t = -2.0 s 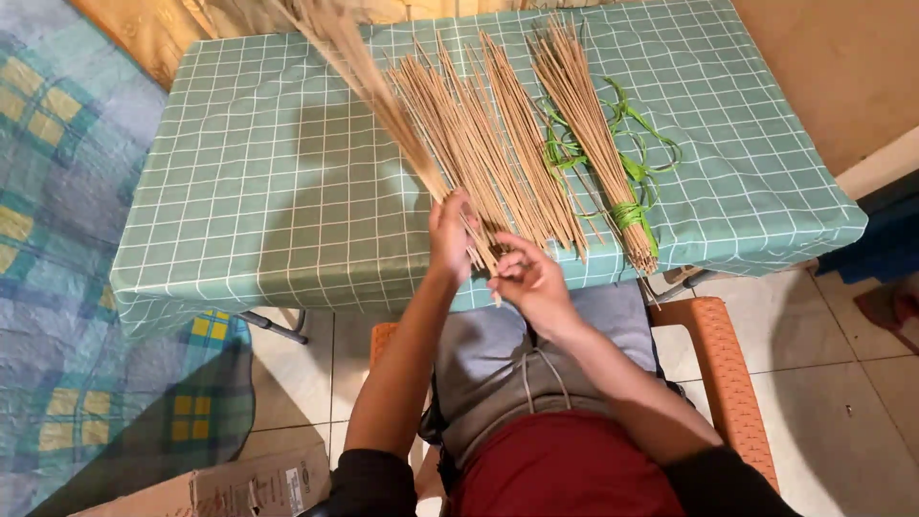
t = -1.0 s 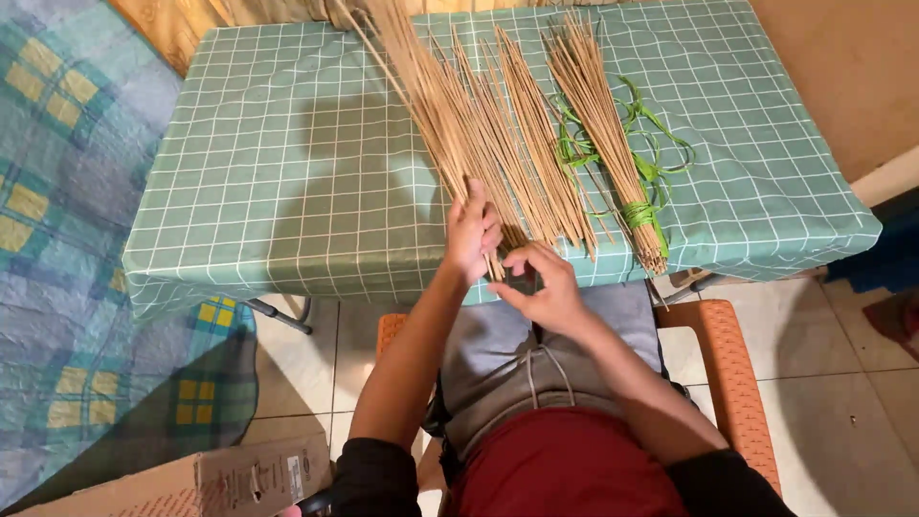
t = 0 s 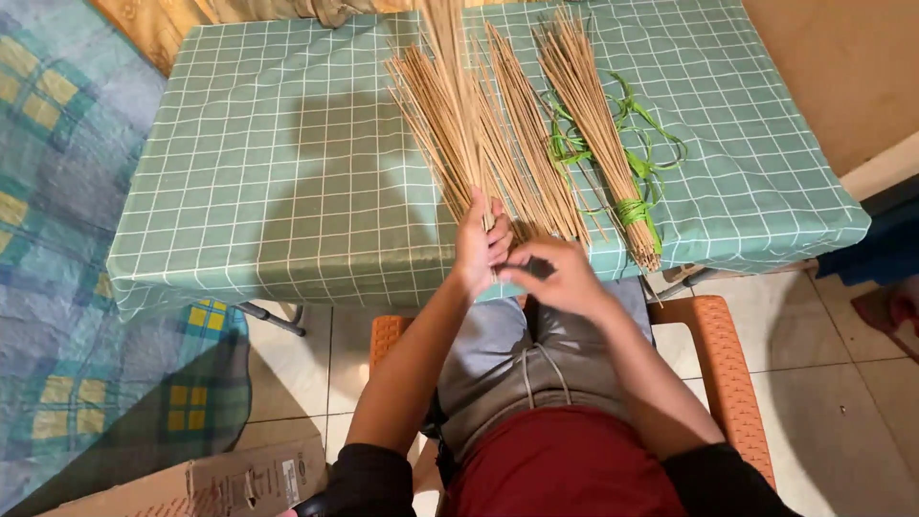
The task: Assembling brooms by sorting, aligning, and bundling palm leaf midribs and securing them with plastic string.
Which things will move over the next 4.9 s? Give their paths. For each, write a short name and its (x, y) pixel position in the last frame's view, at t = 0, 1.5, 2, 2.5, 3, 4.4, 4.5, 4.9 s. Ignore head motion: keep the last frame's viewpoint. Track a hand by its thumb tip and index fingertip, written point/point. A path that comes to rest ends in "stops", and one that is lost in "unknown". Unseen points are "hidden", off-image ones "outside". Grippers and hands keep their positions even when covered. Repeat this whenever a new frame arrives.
untied bundle of palm leaf midribs: (462, 118) (427, 121) (429, 117) (450, 118) (442, 113) (418, 116) (419, 120) (415, 128)
few thin palm leaf midribs: hidden hidden hidden hidden (516, 143) (454, 148) hidden hidden
left hand: (467, 187)/(499, 212) (476, 180)/(482, 209) (438, 189)/(479, 211) (448, 186)/(488, 213) (444, 186)/(481, 212) (472, 182)/(475, 210) (481, 182)/(478, 204) (488, 187)/(484, 203)
right hand: (505, 274)/(507, 269) (488, 269)/(487, 241) (489, 286)/(495, 261) (529, 238)/(535, 240) (587, 223)/(584, 191) (522, 249)/(518, 230) (499, 263)/(494, 245) (500, 262)/(497, 253)

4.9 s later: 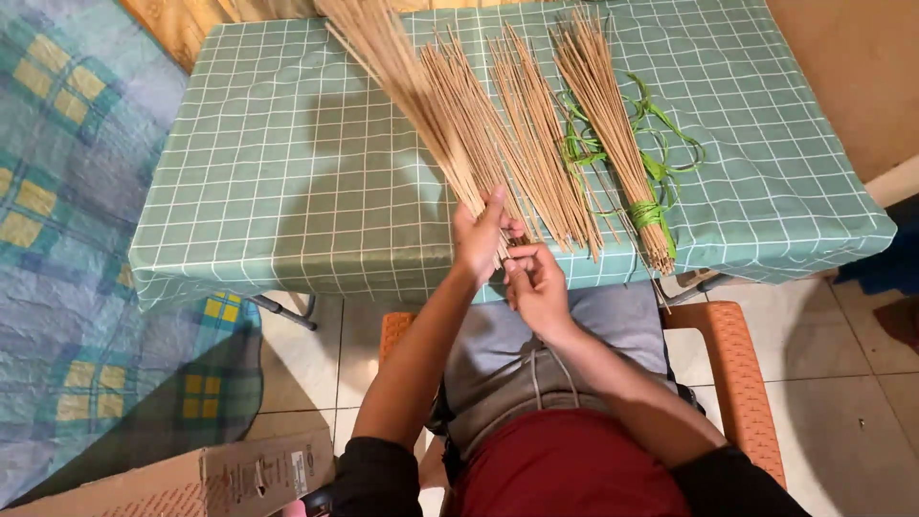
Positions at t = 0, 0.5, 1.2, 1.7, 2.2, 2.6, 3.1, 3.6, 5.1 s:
untied bundle of palm leaf midribs: (429, 125) (437, 121) (469, 113) (457, 114) (449, 115) (458, 118) (401, 118) (388, 125) (440, 109)
few thin palm leaf midribs: hidden hidden hidden (514, 126) (530, 134) (472, 155) hidden hidden hidden
left hand: (500, 186)/(496, 201) (482, 177)/(485, 217) (463, 182)/(504, 217) (458, 181)/(494, 214) (449, 181)/(496, 202) (511, 190)/(479, 207) (473, 174)/(478, 193) (447, 175)/(470, 212) (491, 181)/(492, 223)
right hand: (511, 261)/(508, 252) (499, 288)/(498, 271) (545, 223)/(548, 217) (565, 205)/(559, 184) (561, 232)/(558, 207) (504, 267)/(499, 239) (502, 263)/(515, 260) (504, 275)/(512, 256) (600, 224)/(602, 196)

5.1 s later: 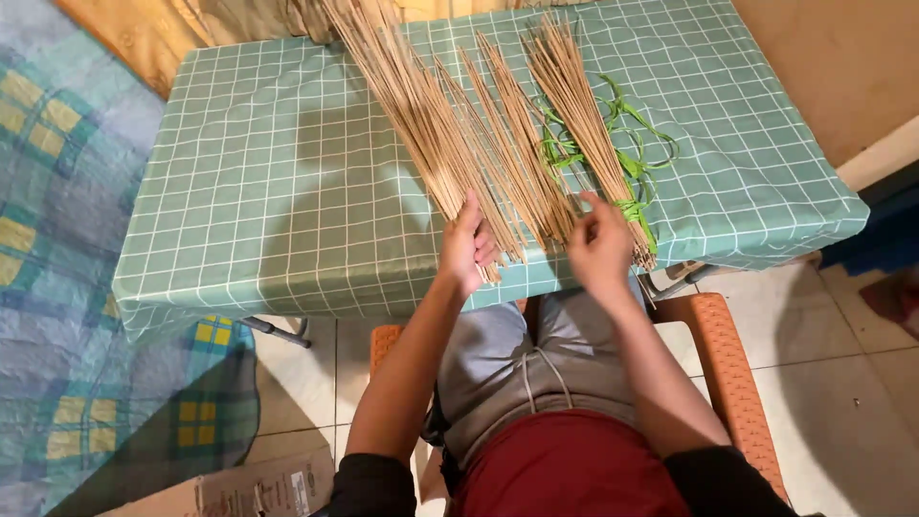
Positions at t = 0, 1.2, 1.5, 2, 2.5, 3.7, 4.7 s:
untied bundle of palm leaf midribs: (414, 122) (418, 126) (431, 124) (460, 89) (436, 128) (433, 61) (413, 79)
few thin palm leaf midribs: hidden hidden hidden hidden (544, 125) (486, 112) hidden
left hand: (470, 190)/(474, 231) (463, 185)/(478, 227) (485, 191)/(486, 232) (507, 182)/(494, 213) (500, 227)/(488, 245) (471, 130)/(473, 158) (463, 138)/(469, 159)
right hand: (582, 225)/(581, 197) (488, 287)/(494, 264) (490, 276)/(497, 264) (537, 239)/(552, 220) (582, 239)/(583, 197) (536, 187)/(527, 159) (487, 241)/(478, 218)

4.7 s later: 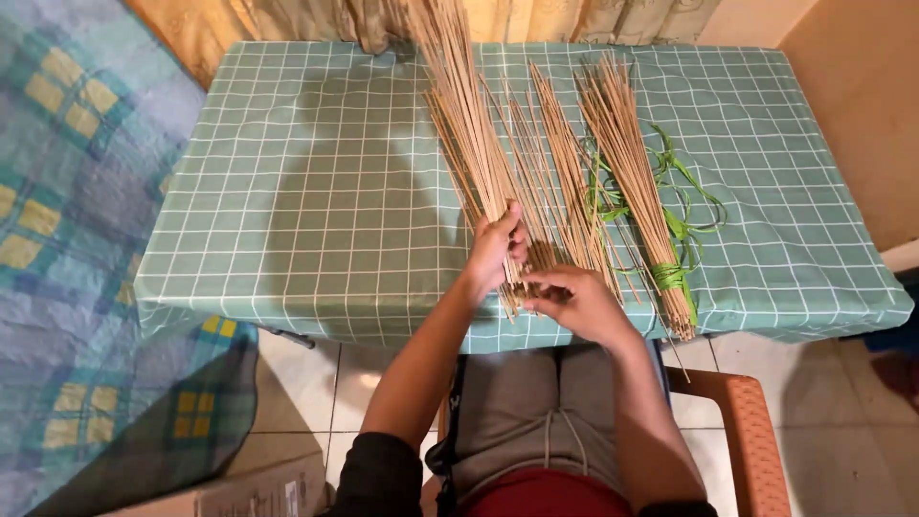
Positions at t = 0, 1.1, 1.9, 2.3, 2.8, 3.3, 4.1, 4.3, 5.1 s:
untied bundle of palm leaf midribs: (472, 129) (491, 133) (490, 138) (491, 134) (489, 137) (493, 139) (487, 134) (493, 133) (486, 140)
left hand: (516, 196)/(515, 213) (511, 201)/(522, 219) (533, 212)/(512, 221) (529, 212)/(524, 228) (527, 213)/(520, 220) (532, 215)/(523, 227) (528, 203)/(515, 218) stops
right hand: (526, 303)/(520, 278) (617, 245)/(612, 229) (528, 277)/(529, 273) (523, 280)/(522, 273) (557, 277)/(559, 263) (521, 309)/(535, 303) (517, 308)/(526, 294) (517, 306)/(521, 294) (597, 272)/(605, 246)

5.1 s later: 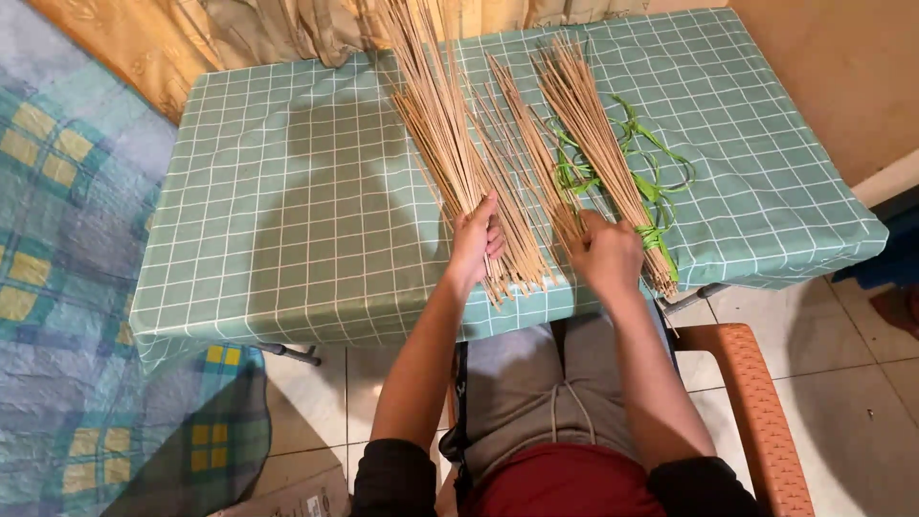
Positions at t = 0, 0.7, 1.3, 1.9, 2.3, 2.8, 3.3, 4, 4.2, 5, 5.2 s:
untied bundle of palm leaf midribs: (445, 132) (448, 134) (448, 133) (435, 133) (435, 132) (435, 130) (456, 106) (402, 94) (404, 98) (433, 119) (431, 111)
left hand: (493, 190)/(499, 210) (495, 188)/(477, 208) (505, 199)/(486, 207) (478, 180)/(489, 215) (478, 183)/(486, 219) (480, 184)/(489, 214) (517, 171)/(510, 200) (467, 162)/(472, 202) (460, 161)/(467, 208) (493, 198)/(463, 214) (502, 192)/(484, 206)
right hand: (574, 245)/(579, 219) (514, 253)/(508, 231) (507, 259)/(498, 246) (579, 243)/(587, 228) (571, 245)/(580, 223) (590, 228)/(588, 204) (518, 239)/(510, 221) (555, 225)/(565, 207) (562, 236)/(565, 214) (491, 259)/(490, 237) (488, 254)/(488, 237)

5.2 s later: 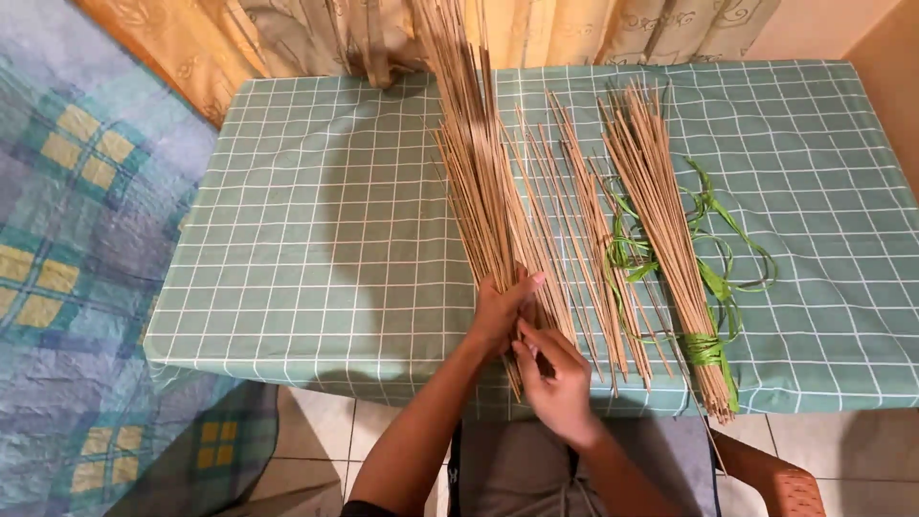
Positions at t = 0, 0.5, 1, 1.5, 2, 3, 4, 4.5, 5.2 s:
untied bundle of palm leaf midribs: (477, 172) (476, 173) (476, 200) (498, 210) (497, 203) (467, 203) (486, 208) (469, 204) (479, 209)
left hand: (544, 276)/(521, 284) (545, 273)/(526, 288) (539, 289)/(517, 285) (538, 288)/(525, 299) (539, 278)/(528, 288) (510, 262)/(508, 266) (534, 273)/(532, 282) (522, 268)/(508, 278) (527, 270)/(525, 282)
right hand: (518, 345)/(520, 324) (516, 352)/(518, 326) (602, 336)/(619, 346) (617, 316)/(618, 317) (533, 338)/(535, 341) (541, 404)/(552, 383) (552, 356)/(565, 362) (571, 336)/(573, 303) (609, 321)/(609, 292)

